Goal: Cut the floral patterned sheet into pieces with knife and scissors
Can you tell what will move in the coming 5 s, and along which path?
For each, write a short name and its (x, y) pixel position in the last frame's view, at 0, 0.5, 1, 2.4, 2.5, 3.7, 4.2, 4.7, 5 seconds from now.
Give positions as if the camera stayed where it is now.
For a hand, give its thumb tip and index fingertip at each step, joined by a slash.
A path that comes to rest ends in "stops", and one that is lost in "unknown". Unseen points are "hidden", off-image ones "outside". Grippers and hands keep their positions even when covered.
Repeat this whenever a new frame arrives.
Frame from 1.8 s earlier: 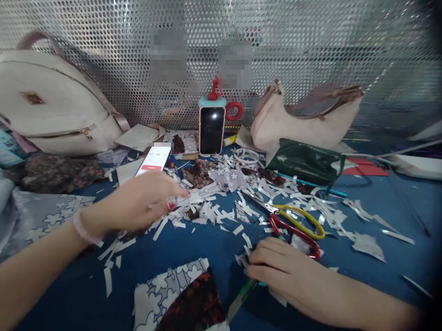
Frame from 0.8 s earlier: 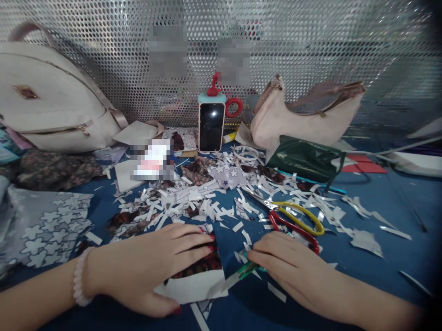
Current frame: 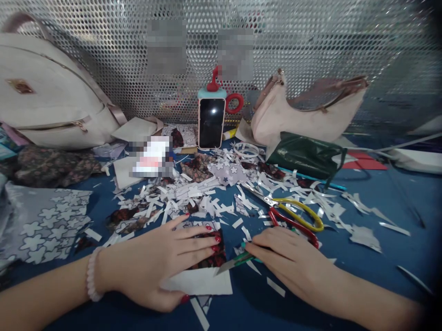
floral and star patterned sheet with white strip: (195, 264) (195, 264) (194, 263) (197, 257) stops
green utility knife: (247, 257) (247, 256) (245, 256) (253, 252) (253, 252) (253, 253) (254, 255) (255, 260) (255, 266)
left hand: (184, 295)/(220, 253) (189, 299)/(222, 254) (190, 301)/(219, 251) (186, 298)/(220, 272) stops
right hand: (267, 257)/(245, 252) (264, 255)/(245, 252) (262, 253)/(243, 251) (270, 248)/(253, 247) (270, 249)/(253, 247) (266, 248)/(252, 247) (268, 253)/(255, 252) (271, 258)/(254, 255) (272, 262)/(258, 259)

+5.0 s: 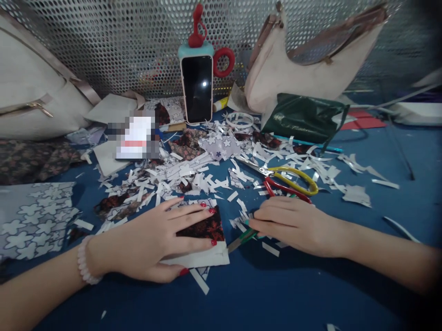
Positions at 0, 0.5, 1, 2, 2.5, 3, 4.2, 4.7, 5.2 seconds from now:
green utility knife: (249, 234) (249, 243) (249, 244) (257, 248) (257, 242) (269, 242) (248, 227) (250, 223) (252, 226)
left hand: (184, 267)/(216, 246) (182, 270)/(214, 245) (183, 273)/(213, 247) (198, 270)/(222, 249) unknown
right hand: (266, 229)/(251, 228) (263, 236)/(249, 234) (266, 239)/(248, 236) (268, 249)/(250, 245) (272, 237)/(250, 237) (271, 250)/(256, 235) (272, 219)/(251, 225) (269, 222)/(251, 224) (271, 224)/(253, 226)

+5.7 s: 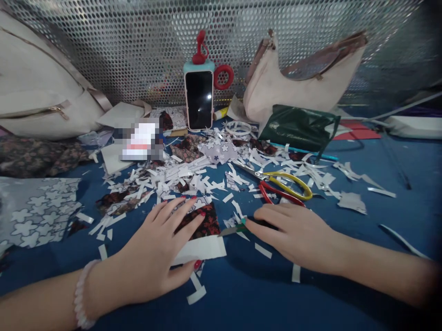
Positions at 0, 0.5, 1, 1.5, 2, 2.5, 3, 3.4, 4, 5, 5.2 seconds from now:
left hand: (189, 256)/(206, 219) (188, 254)/(206, 219) (184, 256)/(205, 218) (183, 261)/(202, 216) (182, 268)/(202, 215) (180, 264)/(200, 215) (181, 262)/(199, 217) (182, 263)/(199, 216) (183, 262)/(200, 216) stops

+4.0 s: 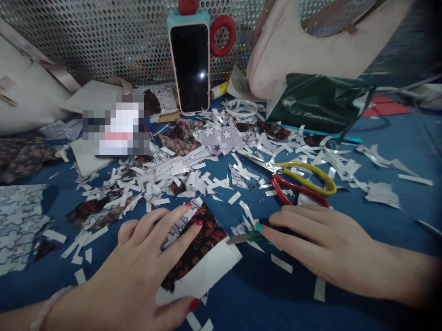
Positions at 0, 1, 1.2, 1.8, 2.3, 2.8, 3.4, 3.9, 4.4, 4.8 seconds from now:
green utility knife: (259, 235) (262, 246) (263, 247) (264, 248) (265, 250) (265, 250) (265, 251) (264, 249) (262, 248) (260, 246)
right hand: (287, 231)/(264, 235) (281, 238)/(267, 241) (280, 239)/(268, 243) (281, 240)/(270, 245) (283, 243)/(273, 248) (284, 242)/(272, 247) (285, 243)/(272, 248) (282, 243)/(272, 247) (278, 240)/(268, 244) (278, 237)/(267, 242)

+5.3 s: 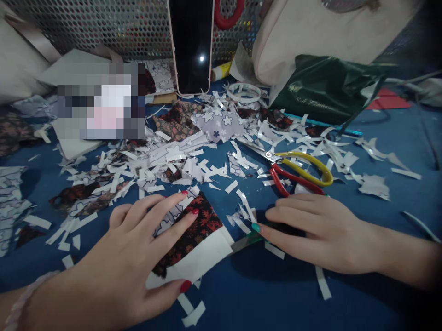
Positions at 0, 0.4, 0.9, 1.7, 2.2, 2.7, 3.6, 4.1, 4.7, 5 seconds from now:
green utility knife: (257, 236) (256, 236) (252, 235) (265, 277) (263, 276) (263, 276) (261, 274) stops
left hand: (174, 265)/(197, 216) (174, 266)/(195, 216) (174, 264)/(197, 216) (194, 261)/(231, 248) (200, 256)/(225, 249) (206, 256)/(221, 251) (214, 254)/(211, 257) (215, 248)/(206, 256) (216, 248)/(206, 254) (211, 246)/(206, 257)
right hand: (272, 227)/(263, 232) (272, 228)/(264, 233) (266, 227)/(259, 230) (272, 265)/(266, 270) (274, 267)/(265, 269) (276, 267)/(264, 268) (279, 264)/(261, 264) (280, 265)/(260, 262) (279, 262)/(256, 260) (281, 263)/(257, 259)

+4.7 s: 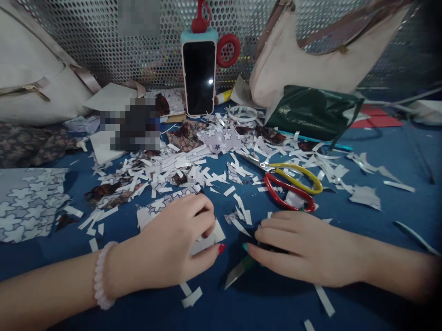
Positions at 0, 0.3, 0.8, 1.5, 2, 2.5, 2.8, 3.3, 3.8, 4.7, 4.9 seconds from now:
green utility knife: (249, 261) (250, 262) (243, 230) (248, 237) (245, 240) (241, 213) (240, 213) (239, 214) (239, 216) (238, 230) (238, 234)
left hand: (214, 238)/(205, 242) (210, 237)/(205, 244) (203, 224)/(215, 226) (195, 267)/(219, 271) (193, 238)/(211, 239) (195, 236)/(214, 214) (195, 232)/(212, 218) (196, 231)/(213, 217) (196, 231)/(213, 217) (194, 230)/(213, 217) (194, 233)/(215, 226)
right hand: (266, 252)/(249, 252) (268, 253)/(249, 252) (263, 227)/(245, 226) (264, 231)/(250, 230) (259, 233)/(246, 232) (254, 211)/(243, 211) (254, 211)/(241, 211) (254, 212)/(241, 211) (251, 214)/(241, 215) (251, 226)/(242, 228) (252, 228)/(241, 228)

